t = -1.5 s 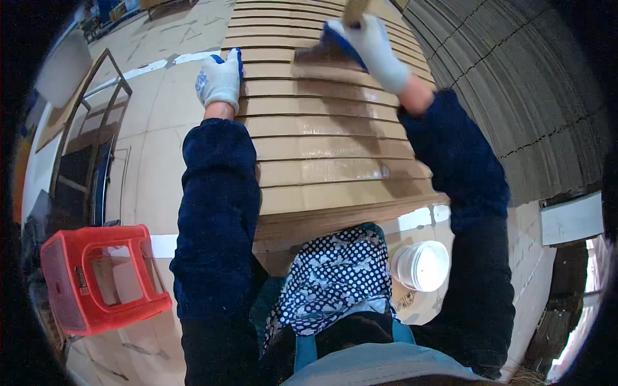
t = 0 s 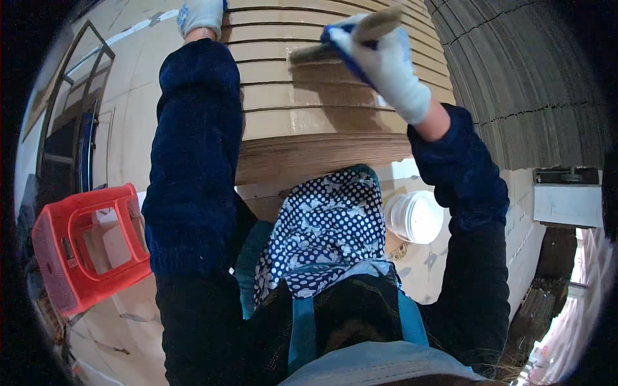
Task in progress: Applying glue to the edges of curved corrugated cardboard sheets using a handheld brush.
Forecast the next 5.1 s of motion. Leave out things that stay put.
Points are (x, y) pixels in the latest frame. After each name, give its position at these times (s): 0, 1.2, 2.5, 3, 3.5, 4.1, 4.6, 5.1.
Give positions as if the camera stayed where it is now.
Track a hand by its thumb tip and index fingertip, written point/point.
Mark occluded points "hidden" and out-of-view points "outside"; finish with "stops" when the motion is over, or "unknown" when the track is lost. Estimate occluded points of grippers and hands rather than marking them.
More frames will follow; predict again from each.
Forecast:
wide wooden-handled glue brush: (338, 46) (412, 2) (413, 11) (408, 11) (383, 33) (350, 68) (323, 62) (393, 62)
right hand: (334, 57)/(337, 46) outside (416, 6)/(412, 1) (410, 4)/(405, 3) (381, 15)/(377, 12) (344, 43)/(347, 30) (319, 51)/(331, 42) (398, 57)/(397, 44)

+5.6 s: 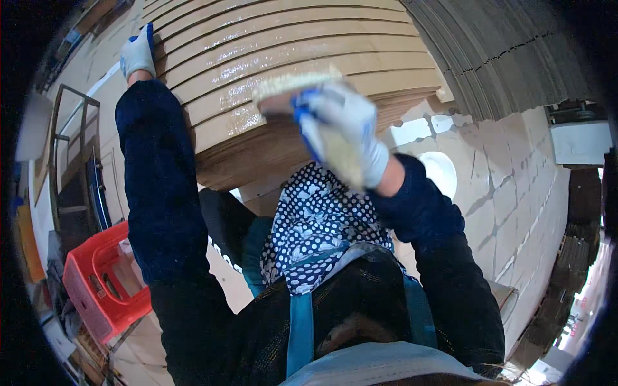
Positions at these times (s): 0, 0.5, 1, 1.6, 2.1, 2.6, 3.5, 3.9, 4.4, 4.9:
wide wooden-handled glue brush: (311, 108) (404, 55) (419, 54) outside (386, 30) (385, 101) (290, 58) outside outside (195, 75)
right hand: (312, 128)/(311, 118) (396, 54)/(390, 49) (427, 54)/(414, 38) outside (383, 27)/(375, 34) (356, 111)/(362, 94) (297, 78)/(299, 60) outside outside (243, 52)/(236, 44)

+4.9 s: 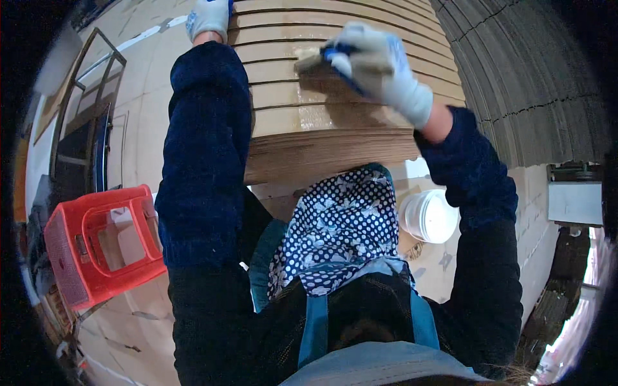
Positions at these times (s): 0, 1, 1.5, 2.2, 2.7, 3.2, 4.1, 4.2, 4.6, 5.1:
wide wooden-handled glue brush: (336, 62) (427, 160) (440, 143) (382, 219) (389, 224) (396, 225) stops
fanned batch of brown cardboard sheets: (328, 24) (328, 24) (328, 24) (328, 24) (328, 24) (341, 13) (352, 28) (349, 28) (342, 32) (351, 25)
left hand: outside/(216, 7) outside/(208, 11) (201, 6)/outside (202, 7)/(198, 0) (189, 128)/(197, 87) (200, 129)/(191, 124) (185, 107)/(191, 110) (181, 107)/(187, 108) (192, 90)/(193, 101) (179, 96)/(176, 114)
right hand: (336, 57)/(332, 47) (433, 167)/(436, 155) (454, 149)/(451, 138) (394, 217)/(390, 220) (390, 229)/(385, 230) (462, 116)/(465, 108) (467, 109)/(470, 102) (464, 109)/(467, 102) (454, 96)/(451, 104) (470, 101)/(470, 105)

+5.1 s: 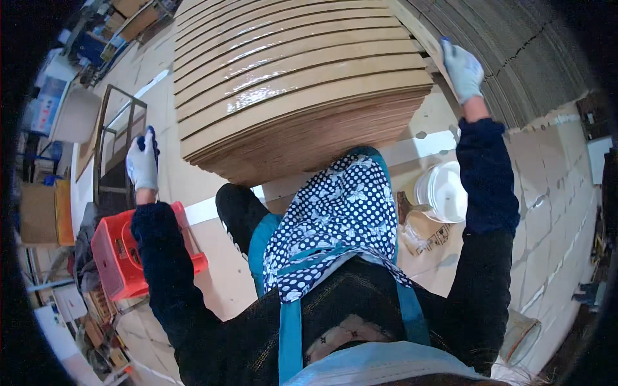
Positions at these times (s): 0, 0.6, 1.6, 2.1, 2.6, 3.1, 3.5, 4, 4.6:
fanned batch of brown cardboard sheets: (285, 29) (285, 27) (284, 30) (287, 15) (287, 42) (282, 35) (282, 47) (279, 46) (288, 24)
left hand: (166, 131)/(170, 143) (155, 133)/(170, 138) (168, 137)/(172, 152) (162, 130)/(172, 141) (180, 134)/(181, 133) (165, 115)/(169, 109) (186, 111)/(189, 114) (182, 112)/(185, 120) (165, 132)/(176, 145)
right hand: (432, 51)/(439, 57) (436, 53)/(430, 42) (445, 59)/(448, 61) (435, 53)/(430, 62) (419, 57)/(424, 68) (421, 34)/(427, 45) (401, 36)/(410, 45) (405, 40)/(412, 47) (437, 50)/(435, 60)

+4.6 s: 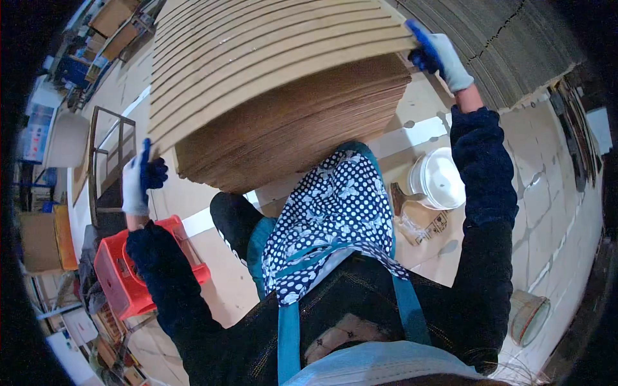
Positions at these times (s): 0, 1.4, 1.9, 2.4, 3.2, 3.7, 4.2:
fanned batch of brown cardboard sheets: (261, 29) (262, 42) (265, 33) (264, 45) (257, 48) (259, 50) (263, 37)
left hand: (153, 149)/(165, 161) (157, 163)/(166, 168) (152, 155)/(163, 150) (175, 149)/(176, 151) (175, 122)/(181, 128) (173, 135)/(176, 143) (160, 154)/(167, 163)
right hand: (413, 37)/(412, 48) (414, 47)/(419, 52) (401, 52)/(406, 54) (395, 50)/(400, 62) (377, 33)/(386, 46) (386, 37)/(392, 48) (411, 52)/(408, 58)

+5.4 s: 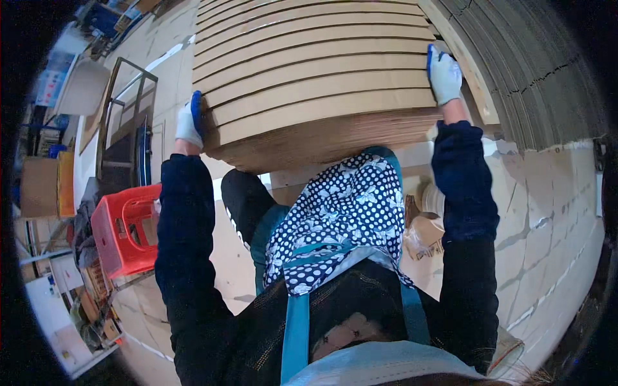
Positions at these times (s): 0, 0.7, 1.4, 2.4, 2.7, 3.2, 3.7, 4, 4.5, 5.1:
fanned batch of brown cardboard sheets: (307, 43) (308, 39) (318, 36) (316, 44) (312, 42) (311, 41) (313, 36) (317, 37) (313, 37) (303, 17)
left hand: (194, 97)/(196, 89) (198, 101)/(202, 101) (203, 138)/(198, 153) (201, 114)/(200, 125) (175, 105)/(179, 107) (199, 100)/(205, 100) (196, 103)/(202, 106) (204, 109)/(207, 114) (198, 109)/(200, 118) (200, 49)/(205, 56)
right hand: (441, 46)/(443, 55) (437, 54)/(442, 63) (448, 84)/(460, 91) (447, 72)/(448, 81) (458, 60)/(461, 70) (442, 56)/(443, 66) (439, 61)/(439, 68) (439, 62)/(440, 73) (437, 65)/(443, 74) (411, 12)/(423, 21)

